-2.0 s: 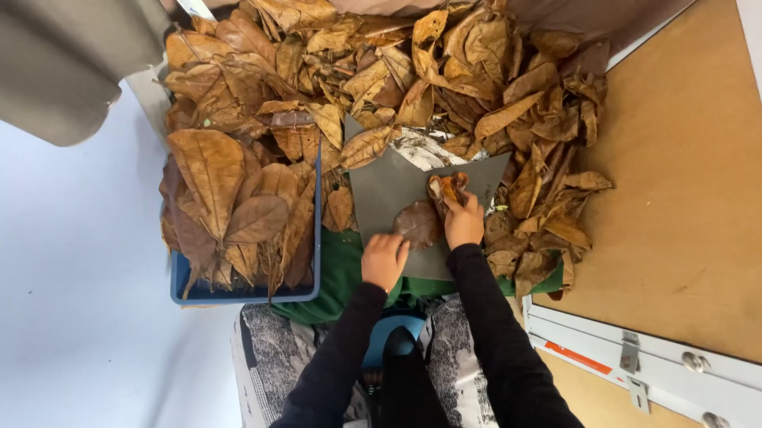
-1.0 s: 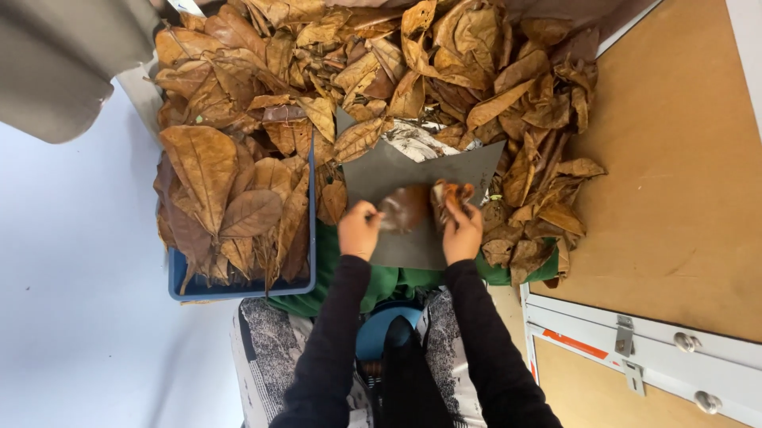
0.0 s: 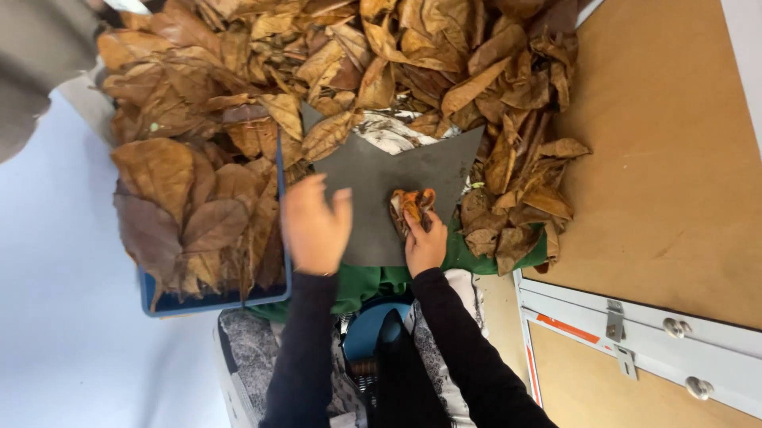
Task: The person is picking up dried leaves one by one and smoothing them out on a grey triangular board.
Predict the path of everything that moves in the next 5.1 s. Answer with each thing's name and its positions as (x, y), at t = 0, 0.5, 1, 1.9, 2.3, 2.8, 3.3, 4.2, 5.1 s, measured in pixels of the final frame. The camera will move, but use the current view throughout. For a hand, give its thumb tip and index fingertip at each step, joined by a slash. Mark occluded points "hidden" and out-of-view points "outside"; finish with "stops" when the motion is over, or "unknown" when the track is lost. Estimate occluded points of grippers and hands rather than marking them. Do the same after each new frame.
crumpled orange and white cloth: (412, 207) (409, 202) (424, 213) (373, 202) (398, 167) (395, 177) (398, 173) (390, 183) (387, 194)
curved golden-brown leaf: (500, 162) (507, 137) (433, 164) (397, 182) (387, 199) (388, 205) (384, 206) (382, 211) (388, 218)
left hand: (343, 190)/(323, 176) (499, 172)/(498, 175) (424, 166)/(428, 153) (378, 239)/(372, 237) (375, 235)/(372, 236) (378, 236)/(371, 237) (375, 240)/(369, 245) (375, 238)/(371, 244) (375, 245)/(371, 245)
right hand: (413, 228)/(403, 212) (428, 220)/(422, 211) (415, 229)/(409, 217) (388, 219)/(371, 208) (407, 181)/(400, 175) (408, 201)/(392, 188) (408, 188)/(401, 182) (400, 196)/(393, 191) (399, 202)/(388, 194)

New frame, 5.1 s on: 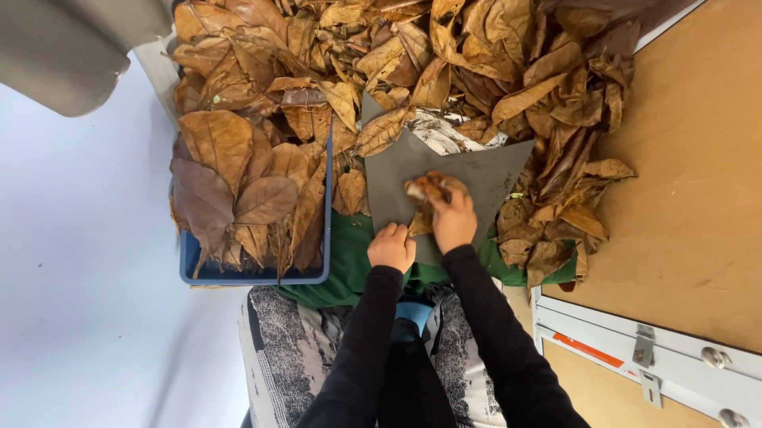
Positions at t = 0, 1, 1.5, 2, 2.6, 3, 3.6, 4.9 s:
crumpled orange and white cloth: (426, 190) (446, 178) (429, 189) (449, 178) (522, 175) (407, 203) (464, 185) (400, 205)
curved golden-brown leaf: (425, 214) (430, 205) (425, 212) (432, 204) (452, 165) (443, 193) (436, 203) (442, 193)
left hand: (408, 239)/(404, 239) (409, 237)/(405, 239) (409, 233)/(405, 237) (411, 238)/(405, 241) (416, 206)/(421, 199) (404, 226)/(404, 227) (402, 229)/(407, 228) (401, 233)/(399, 238)
right hand: (437, 200)/(427, 190) (454, 198)/(447, 189) (445, 206)/(431, 193) (456, 198)/(450, 187) (528, 197)/(529, 173) (423, 219)/(408, 204) (469, 204)/(466, 191) (413, 220)/(401, 213)

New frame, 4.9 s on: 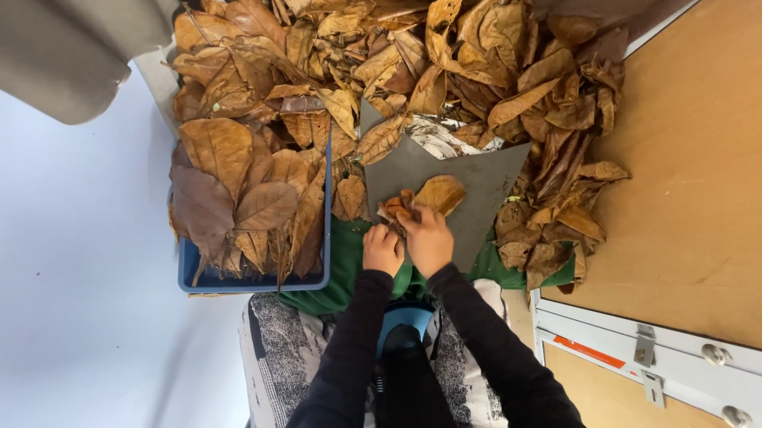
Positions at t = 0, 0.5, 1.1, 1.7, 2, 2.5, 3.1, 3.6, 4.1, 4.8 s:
crumpled orange and white cloth: (396, 208) (453, 177) (424, 193) (417, 186) (418, 193) (463, 177) (437, 191) (468, 209) (435, 216) (436, 214)
curved golden-brown leaf: (437, 196) (426, 201) (421, 208) (420, 209) (433, 198) (433, 202) (420, 209) (429, 190) (278, 135) hidden
left hand: (398, 236)/(396, 241) (397, 234)/(402, 233) (398, 235)/(401, 234) (398, 235)/(402, 235) (396, 235)/(400, 235) (398, 234)/(402, 233) (398, 235)/(401, 235) (394, 229)/(398, 228) (269, 202)/(276, 195) (272, 88)/(260, 72)
right hand: (409, 223)/(398, 216) (459, 197)/(454, 183) (437, 209)/(427, 195) (432, 205)/(418, 190) (431, 211)/(421, 195) (472, 193)/(465, 178) (448, 210)/(440, 195) (471, 227)/(480, 210) (437, 234)/(434, 219) (438, 236)/(435, 219)

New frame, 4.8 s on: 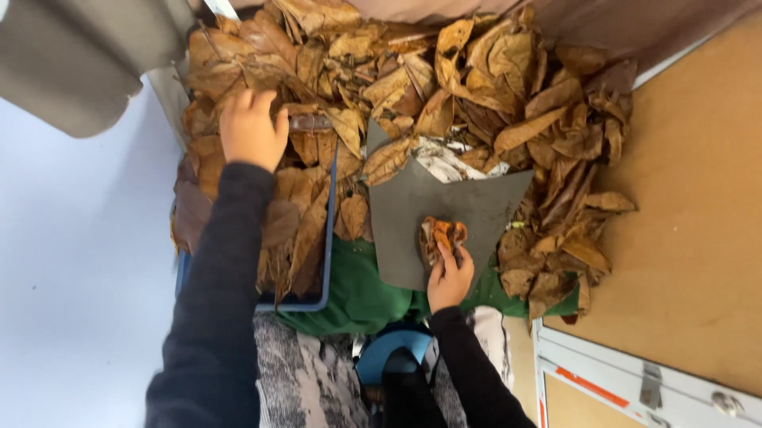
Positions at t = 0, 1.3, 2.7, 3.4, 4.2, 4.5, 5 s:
crumpled orange and white cloth: (442, 237) (461, 244) (451, 204) (400, 238) (450, 209) (407, 229) (456, 204)
rounded reddish-brown leaf with tan underside: (269, 38) (378, 158) (427, 235) (426, 230) (419, 240) (437, 226) (433, 231)
left hand: (285, 111)/(274, 96) (376, 139)/(379, 126) (409, 261)/(409, 260) (399, 263)/(399, 263) (399, 271)/(400, 269) (409, 263)/(411, 259) (408, 262)/(413, 260)
right hand: (443, 259)/(441, 242) (460, 262)/(461, 249) (448, 220)/(450, 215) (408, 256)/(398, 246) (447, 226)/(447, 215) (413, 246)/(405, 234) (460, 220)/(453, 209)

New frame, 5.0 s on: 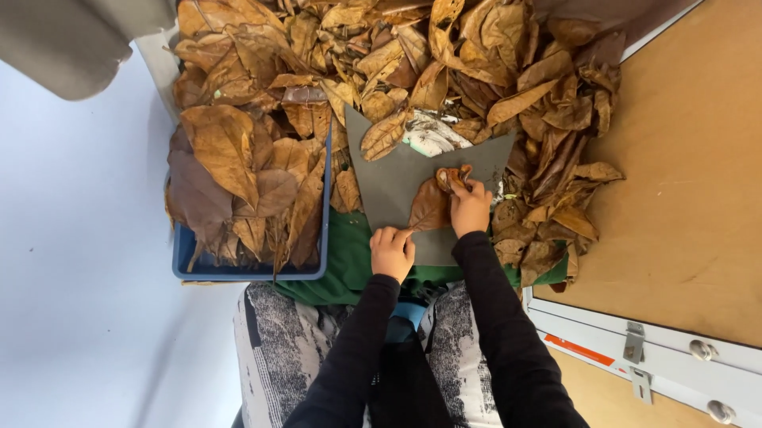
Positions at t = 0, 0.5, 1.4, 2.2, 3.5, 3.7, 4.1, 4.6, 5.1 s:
crumpled orange and white cloth: (454, 178) (412, 202) (406, 203) (400, 201) (401, 200) (437, 178) (449, 175) (430, 183) (435, 179)
left hand: (407, 235)/(412, 233) (406, 236)/(411, 236) (407, 237)/(409, 236) (407, 239)/(407, 239) (399, 222)/(393, 223) stops
right hand: (457, 194)/(450, 183) (421, 215)/(412, 209) (416, 219)/(406, 208) (409, 217)/(400, 209) (408, 216)/(400, 208) (440, 195)/(435, 185) (449, 191)/(447, 179) (433, 201)/(428, 192) (438, 199)/(433, 188)

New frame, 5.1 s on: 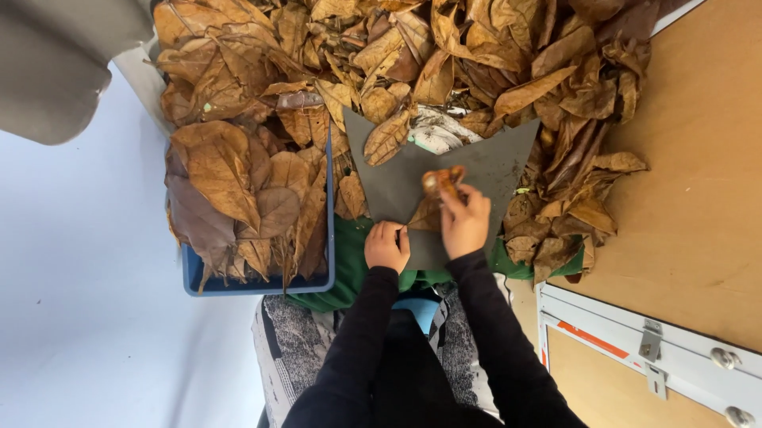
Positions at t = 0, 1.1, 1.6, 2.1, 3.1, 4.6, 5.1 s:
crumpled orange and white cloth: (443, 183) (404, 207) (461, 170) (419, 201) (444, 213) (450, 219) (449, 219)
rounded reddish-brown leaf with tan underside: (429, 214) (443, 202) (438, 207) (439, 198) (345, 175) (352, 220) (352, 220)
large orange leaf: (189, 20) (189, 20) (189, 20) (189, 20) (189, 20) (178, 14) outside
left hand: (405, 229)/(401, 232) (403, 231)/(399, 232) (405, 232)/(401, 234) (404, 233)/(400, 236) (319, 230)/(320, 231) (127, 5)/(126, 6) outside
right hand: (446, 203)/(440, 193) (412, 224)/(403, 216) (463, 187)/(458, 175) (425, 217)/(419, 209) (438, 230)/(443, 220) (444, 238)/(449, 225) (444, 240)/(448, 225)

